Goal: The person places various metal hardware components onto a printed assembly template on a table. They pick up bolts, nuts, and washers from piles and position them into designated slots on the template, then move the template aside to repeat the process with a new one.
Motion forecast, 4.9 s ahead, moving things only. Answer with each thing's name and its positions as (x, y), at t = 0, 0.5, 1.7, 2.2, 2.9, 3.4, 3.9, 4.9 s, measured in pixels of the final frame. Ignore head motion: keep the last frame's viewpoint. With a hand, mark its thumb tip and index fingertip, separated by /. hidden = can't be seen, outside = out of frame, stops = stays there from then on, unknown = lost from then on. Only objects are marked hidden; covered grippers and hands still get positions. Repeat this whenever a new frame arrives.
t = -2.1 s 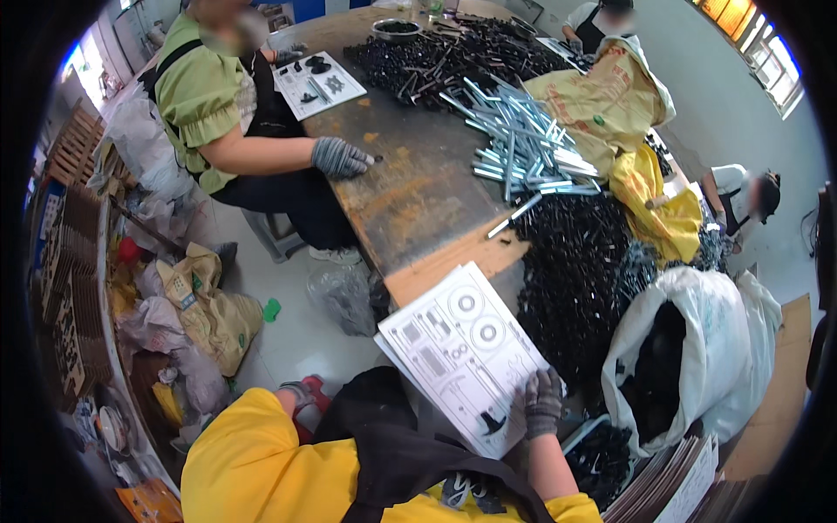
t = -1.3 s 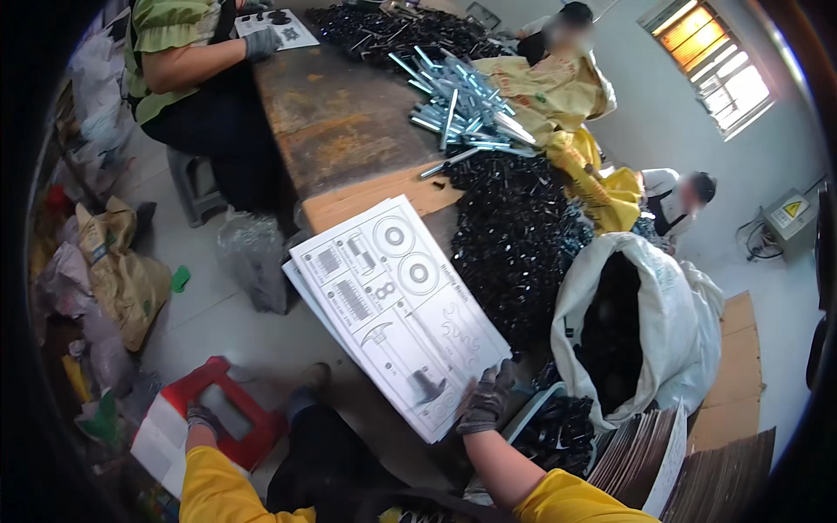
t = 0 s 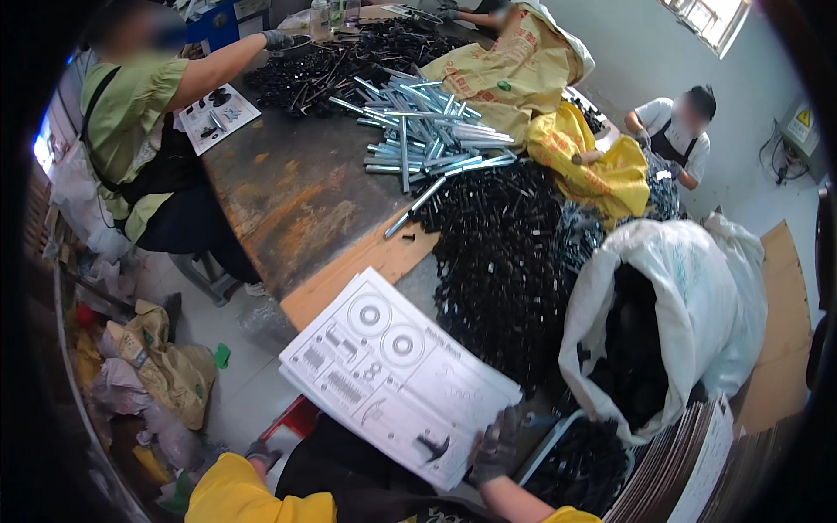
red plastic stool with white top: (288, 438) (250, 465) hidden hidden hidden hidden hidden hidden
stack of printed template sheets: (399, 377) (397, 400) (396, 239) stops
pile of silver metal tubes: (425, 127) (425, 127) (425, 127) (425, 127) (438, 142) (429, 145) (423, 153) (430, 164)
left hand: (278, 452)/(261, 439) (241, 374)/(238, 358) (314, 164)/(319, 141) (410, 85)/(411, 72) (441, 103)/(423, 102) (433, 122)/(419, 117) (427, 141)/(412, 141) (437, 151)/(436, 145)
right hand: (488, 429)/(507, 409) (482, 428)/(504, 409) (373, 302)/(378, 291) (368, 316)/(376, 304) (361, 325)/(368, 304) (348, 285)/(374, 262) (409, 169)/(406, 183) (444, 180)/(462, 171)

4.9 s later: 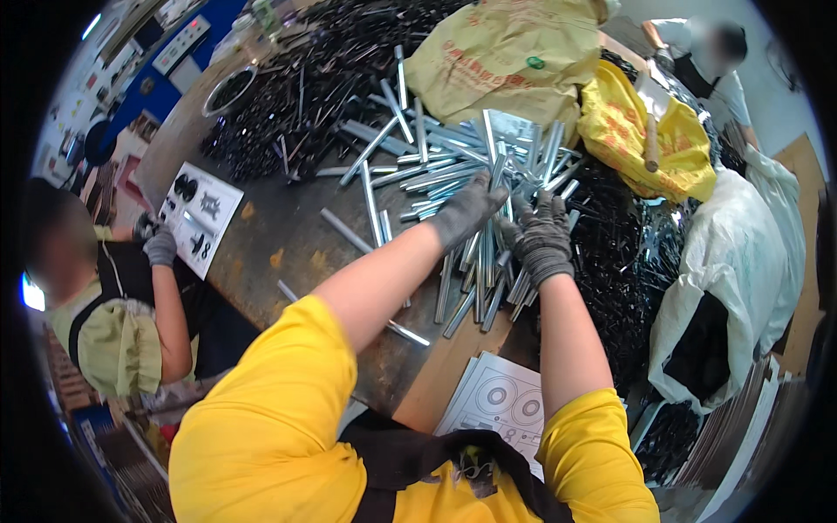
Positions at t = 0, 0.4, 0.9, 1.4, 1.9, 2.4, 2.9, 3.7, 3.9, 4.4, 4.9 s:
pile of silver metal tubes: (487, 203) (473, 211) (482, 203) (471, 195) (478, 195) (482, 196) (494, 204) stops
handful of silver metal tubes: hidden hidden hidden hidden hidden hidden (399, 132) (422, 82) (497, 157) hidden hidden
left hand: (500, 201)/(489, 181) (327, 316)/(304, 290) (419, 239)/(395, 209) (430, 222)/(440, 202) (365, 181)/(397, 132) (367, 180)/(397, 149) (387, 123)/(386, 123) (401, 120)/(406, 93) (508, 184)/(503, 172) (487, 148)/(482, 106) (421, 117)/(425, 113)
right hand: (512, 224)/(526, 200) (366, 358)/(351, 328) (421, 284)/(412, 262) (411, 299)/(413, 265) (426, 290)/(420, 265) (423, 290)/(418, 265) (422, 288)/(416, 265) (416, 287)/(411, 262) (419, 281)/(417, 254) (423, 289)/(421, 263) (425, 287)/(422, 263)

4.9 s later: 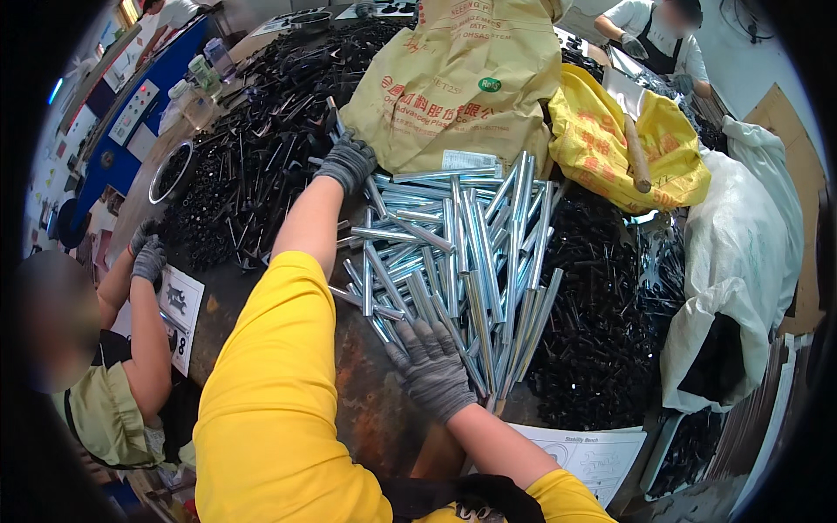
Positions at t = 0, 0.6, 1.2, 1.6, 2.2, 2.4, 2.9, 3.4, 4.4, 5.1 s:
stack of printed template sheets: (569, 460) (569, 460) (569, 460) (569, 460) (569, 460) (569, 460) (569, 460) (569, 460) (537, 468) (532, 465)
silver metal tube: (340, 128) (464, 117) hidden hidden hidden hidden hidden hidden hidden hidden
silver metal tube: hidden (342, 136) (339, 134) (328, 161) (317, 236) (323, 257) (351, 342) hidden hidden hidden
left hand: (363, 170)/(367, 164) (452, 158)/(446, 133) (378, 154)/(354, 138) (333, 182)/(323, 180) (317, 263)/(313, 246) (330, 292)/(334, 278) (367, 336)/(373, 319) (538, 281)/(514, 234) (390, 517)/(377, 506) (459, 522)/(448, 520)
right hand: (404, 368)/(394, 345) (403, 368)/(393, 341) (405, 369)/(394, 344) (403, 370)/(396, 348) (403, 366)/(397, 342) (403, 369)/(396, 342) (410, 401)/(403, 372) (506, 451)/(513, 430) (566, 447)/(564, 436) (577, 456)/(575, 434)

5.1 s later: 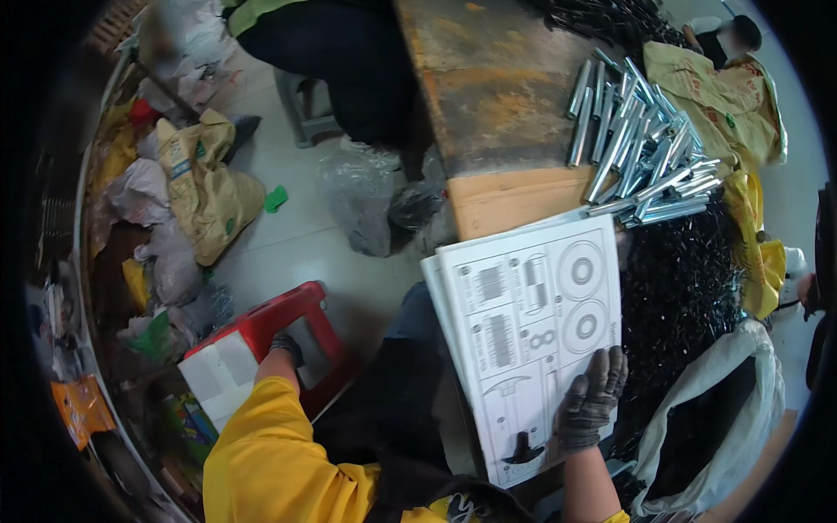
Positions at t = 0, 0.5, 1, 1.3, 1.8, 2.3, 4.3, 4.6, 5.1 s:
red plastic stool with white top: (259, 360) (306, 300) (336, 286) hidden hidden hidden hidden hidden hidden
stack of printed template sheets: (530, 346) (523, 335) (532, 337) (530, 340) (540, 334) (530, 356) (512, 346) stops
left hand: (304, 363)/(297, 351) (363, 321)/(359, 311) (314, 309)/(307, 302) (337, 302)/(332, 298) (374, 205)/(371, 213) (481, 258)/(512, 229) (560, 352)/(564, 345) (556, 351)/(568, 352) (562, 343)/(576, 342)
right hand: (582, 378)/(600, 353) (571, 382)/(587, 360) (568, 383)/(587, 361) (559, 386)/(582, 359) (605, 410)/(629, 398) (525, 475)/(531, 474) (655, 401)/(665, 398) (685, 426)/(692, 430) (693, 429)/(707, 425)

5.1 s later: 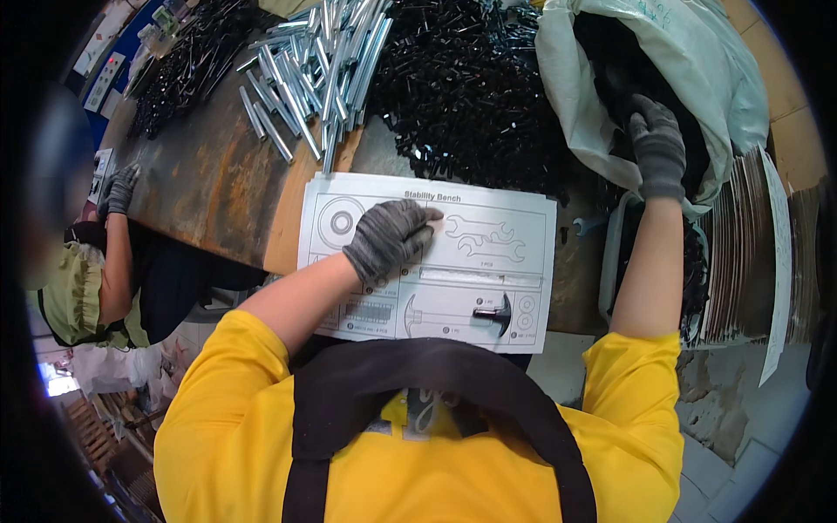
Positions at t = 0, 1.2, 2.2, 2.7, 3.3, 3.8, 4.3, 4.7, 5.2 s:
left hand: (425, 230)/(437, 214) (341, 166)/(320, 152) (460, 285)/(454, 268) (422, 274)/(426, 254) (323, 204)/(322, 186) (304, 206)/(308, 195) stops
right hand: (630, 113)/(638, 94) (425, 227)/(430, 198) (547, 279)/(551, 256) (544, 280)/(548, 262) (556, 204)/(562, 191) (510, 52)/(503, 42) (540, 53)/(536, 40) (543, 28)/(546, 17) outside/(543, 1)

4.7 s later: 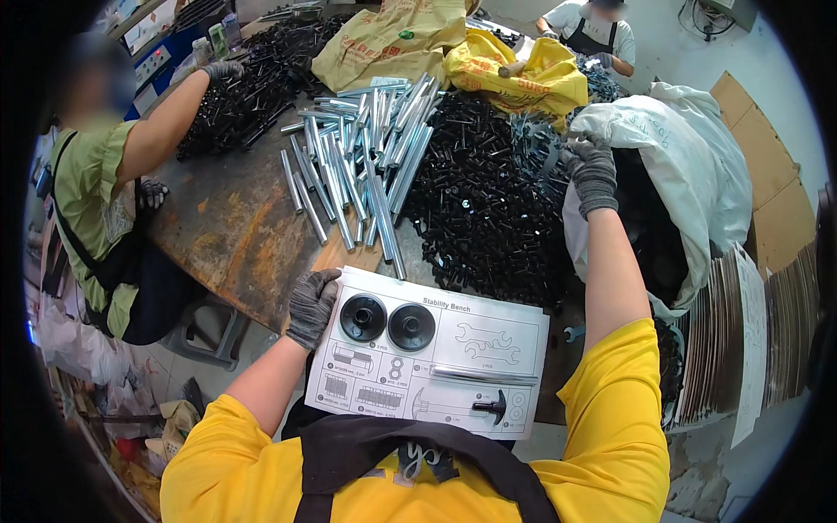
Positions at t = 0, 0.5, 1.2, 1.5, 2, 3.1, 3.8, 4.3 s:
black round plastic disc: (411, 327) (412, 329) (421, 362) (421, 362) (421, 362) (421, 362) (421, 362) (414, 342)
small flat metal wrench: hidden hidden (495, 285) (504, 321) (497, 336) (485, 334) stops
small flat metal wrench: hidden hidden (500, 287) (511, 318) (515, 329) (487, 350) (490, 344) (493, 351)
left hand: (333, 285)/(336, 276) (334, 286)/(337, 276) (474, 289)/(479, 279) (479, 311)/(480, 307) (484, 305)/(490, 302) (456, 328)/(459, 321) (463, 330)/(466, 320) (322, 327)/(320, 310)
right hand: (561, 158)/(565, 147) (567, 126)/(565, 131) (522, 286)/(514, 271) (526, 323)/(521, 316) (529, 331)/(523, 328) (507, 357)/(520, 343) (507, 356)/(522, 344) (540, 373)/(542, 359)

